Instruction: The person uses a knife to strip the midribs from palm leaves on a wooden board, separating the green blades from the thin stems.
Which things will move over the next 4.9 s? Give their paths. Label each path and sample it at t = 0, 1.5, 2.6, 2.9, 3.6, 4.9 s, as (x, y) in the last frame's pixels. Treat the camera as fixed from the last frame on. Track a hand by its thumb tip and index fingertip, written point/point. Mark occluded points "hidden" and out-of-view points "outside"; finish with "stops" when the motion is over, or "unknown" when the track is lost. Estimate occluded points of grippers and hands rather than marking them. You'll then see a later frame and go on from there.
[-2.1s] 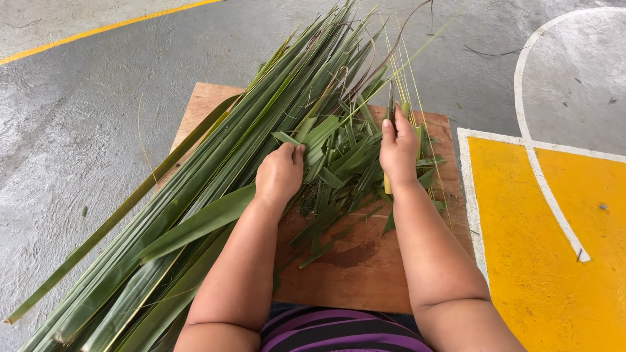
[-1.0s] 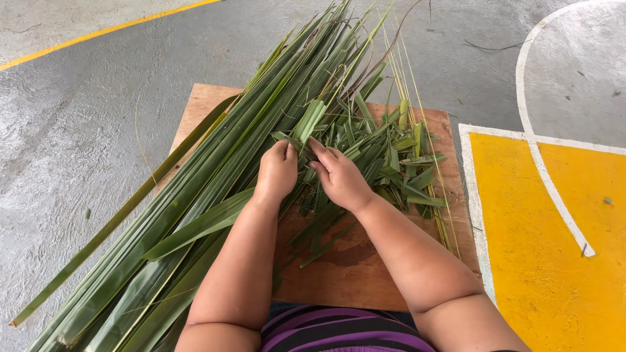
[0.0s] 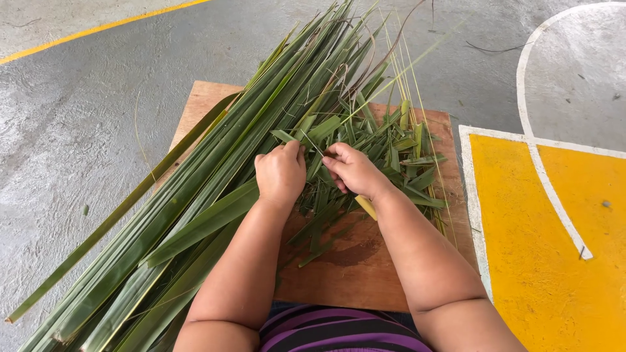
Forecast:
knife with yellow and black handle: (342, 181) (346, 184) (376, 164) (363, 167) (326, 165) (339, 182)
single palm leaf with thin midrib: (307, 143) (314, 149) (313, 148) (313, 144) (329, 129) (320, 143)
right hand: (324, 159)/(322, 161) (326, 152)/(322, 160) (375, 123)/(372, 124) (355, 131)/(345, 125) (317, 163)/(315, 157) (324, 165)/(328, 166)

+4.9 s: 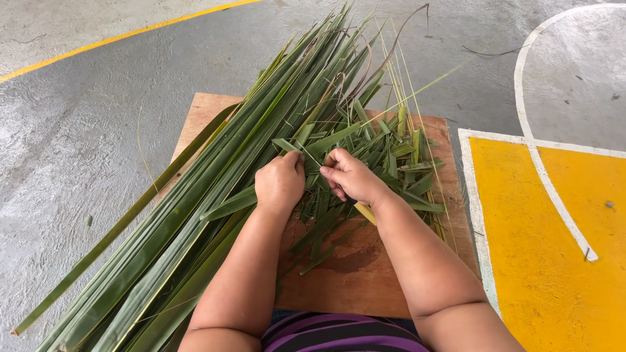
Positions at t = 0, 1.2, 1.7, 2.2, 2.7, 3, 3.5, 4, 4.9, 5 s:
knife with yellow and black handle: (337, 186) (347, 182) (337, 191) (323, 157) (388, 160) (347, 168) (365, 164) (338, 155) (345, 154) (345, 149)
single palm leaf with thin midrib: (318, 148) (307, 137) (307, 141) (314, 144) (310, 137) (318, 138) (334, 128) (331, 120) stops
left hand: (301, 158)/(297, 159) (289, 154)/(286, 151) (292, 157)/(293, 143) (302, 162)/(300, 146) (289, 156)/(288, 141) (296, 156)/(293, 149) (305, 154)/(296, 162) (311, 152)/(313, 167) (312, 155)/(308, 168) (315, 156)/(313, 170)
right hand: (322, 170)/(326, 170) (329, 158)/(330, 157) (319, 162)/(318, 164) (320, 160)/(329, 154) (383, 126)/(390, 129) (344, 142)/(331, 137) (366, 133)/(359, 109) (330, 161)/(325, 150) (337, 150)/(336, 127) (340, 150)/(341, 128)

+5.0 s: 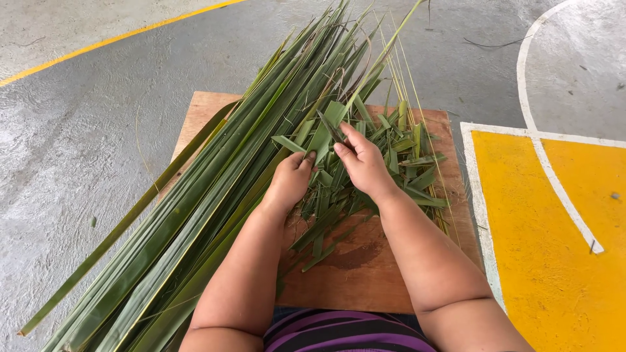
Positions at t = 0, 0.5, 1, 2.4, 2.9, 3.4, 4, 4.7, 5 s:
knife with yellow and black handle: (342, 147) (392, 134) (383, 156) (382, 128) (343, 187) (329, 156) (339, 143) (333, 156) (353, 150)
single palm leaf with thin midrib: (331, 120) (347, 140) (324, 123) (331, 121) (325, 122) (334, 134) (336, 138) (289, 137) (307, 155)
left hand: (313, 154)/(311, 168) (323, 166)/(325, 178) (314, 158)/(317, 169) (303, 160)/(299, 164) (300, 157)/(297, 154) (310, 161)/(306, 161) (313, 163)/(308, 163) (296, 142)/(295, 128) (288, 140)/(232, 129)
right hand: (337, 147)/(338, 126) (386, 119)/(389, 99) (373, 125)/(374, 102) (374, 127)/(380, 122) (323, 161)/(324, 165) (324, 158)/(334, 150) (337, 148)/(347, 147) (317, 173)/(320, 152) (341, 161)/(347, 158)

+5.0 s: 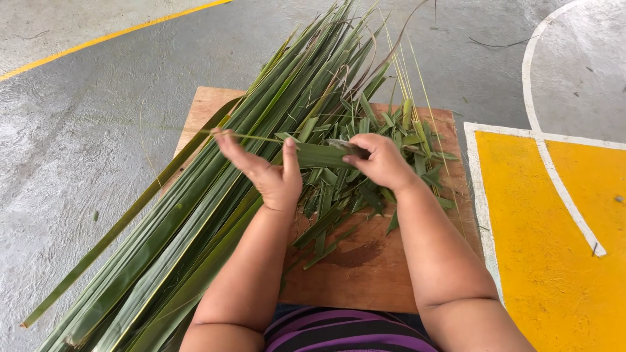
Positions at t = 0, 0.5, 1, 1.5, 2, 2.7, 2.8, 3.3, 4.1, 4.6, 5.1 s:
knife with yellow and black handle: (354, 150) (383, 142) (325, 153) (325, 158) (377, 125) (332, 150) (331, 147) (370, 129) (328, 174) (352, 137) (332, 182)
single palm leaf with thin midrib: (308, 154) (342, 99) (295, 116) (313, 116) (337, 127) (318, 120) (319, 121) (341, 132) (329, 125) (337, 129) (324, 127)
left hand: (289, 139)/(233, 127) (304, 144)/(286, 124) (301, 143)/(306, 138) (306, 146)/(312, 147) (319, 156)/(326, 160) (309, 148)/(315, 153) (312, 149)/(321, 153) (323, 162)/(333, 164) (312, 163)/(315, 156) (317, 161)/(317, 155) (310, 159)/(308, 151)
right hand: (342, 160)/(349, 157) (362, 135)/(370, 139) (318, 164)/(320, 152) (323, 161)/(317, 130) (365, 128)/(369, 100) (327, 159)/(321, 129) (327, 157)/(322, 127) (365, 126)/(365, 102) (320, 170)/(318, 147) (346, 141)/(348, 129) (320, 171)/(321, 143)

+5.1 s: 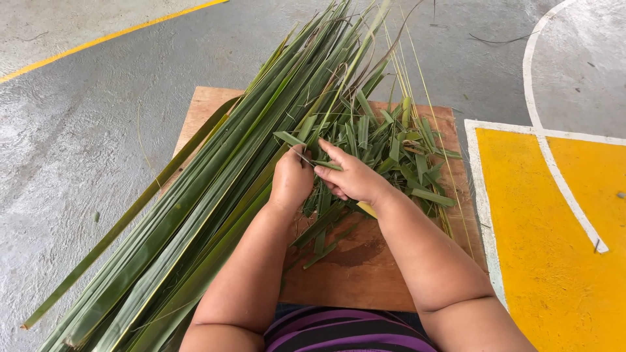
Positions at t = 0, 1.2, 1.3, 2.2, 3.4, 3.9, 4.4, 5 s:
knife with yellow and black handle: (331, 180) (372, 128) (337, 148) (352, 133) (329, 151) (356, 129) (340, 140) (364, 130)
single palm leaf with thin midrib: (323, 125) (247, 171) (246, 173) (245, 181) (249, 181) (248, 180) (252, 179) (254, 179)
left hand: (308, 157)/(307, 149) (294, 148)/(295, 146) (294, 150)/(294, 148) (290, 149)/(289, 154) (296, 153)/(296, 158) (295, 152)/(292, 160) (299, 154)/(300, 152) (305, 155)/(304, 157)
right hand: (318, 169)/(320, 141) (350, 137)/(375, 103) (331, 152)/(344, 118) (353, 134)/(367, 111) (322, 156)/(343, 113) (354, 136)/(369, 109) (335, 145)/(348, 133) (360, 133)/(365, 114)

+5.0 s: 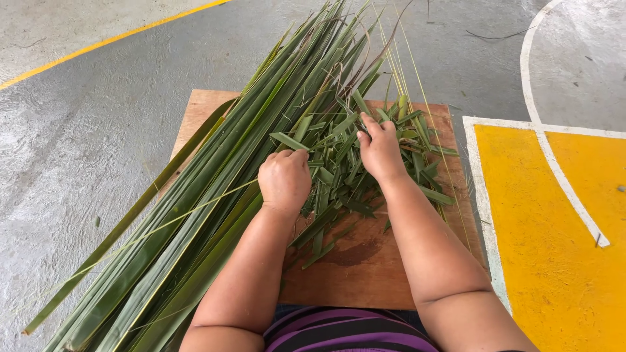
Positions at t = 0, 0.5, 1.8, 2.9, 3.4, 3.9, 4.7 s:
knife with yellow and black handle: (364, 130) (374, 126) (379, 157) (312, 159) (369, 146) (315, 157) (349, 157)
single palm leaf with thin midrib: (254, 181) (252, 183) (248, 186) (253, 207) (253, 207) (255, 196) (257, 194)
left hand: (304, 156)/(303, 158) (289, 154)/(286, 144) (292, 148)/(292, 146) (299, 156)/(301, 152) (308, 161)/(311, 157) (297, 154)/(298, 150) (302, 157)/(305, 155)
right hand: (360, 133)/(364, 114) (365, 128)/(375, 109) (368, 127)/(384, 109) (306, 164)/(304, 140) (360, 126)/(358, 117) (310, 163)/(314, 137) (341, 136)/(344, 122)

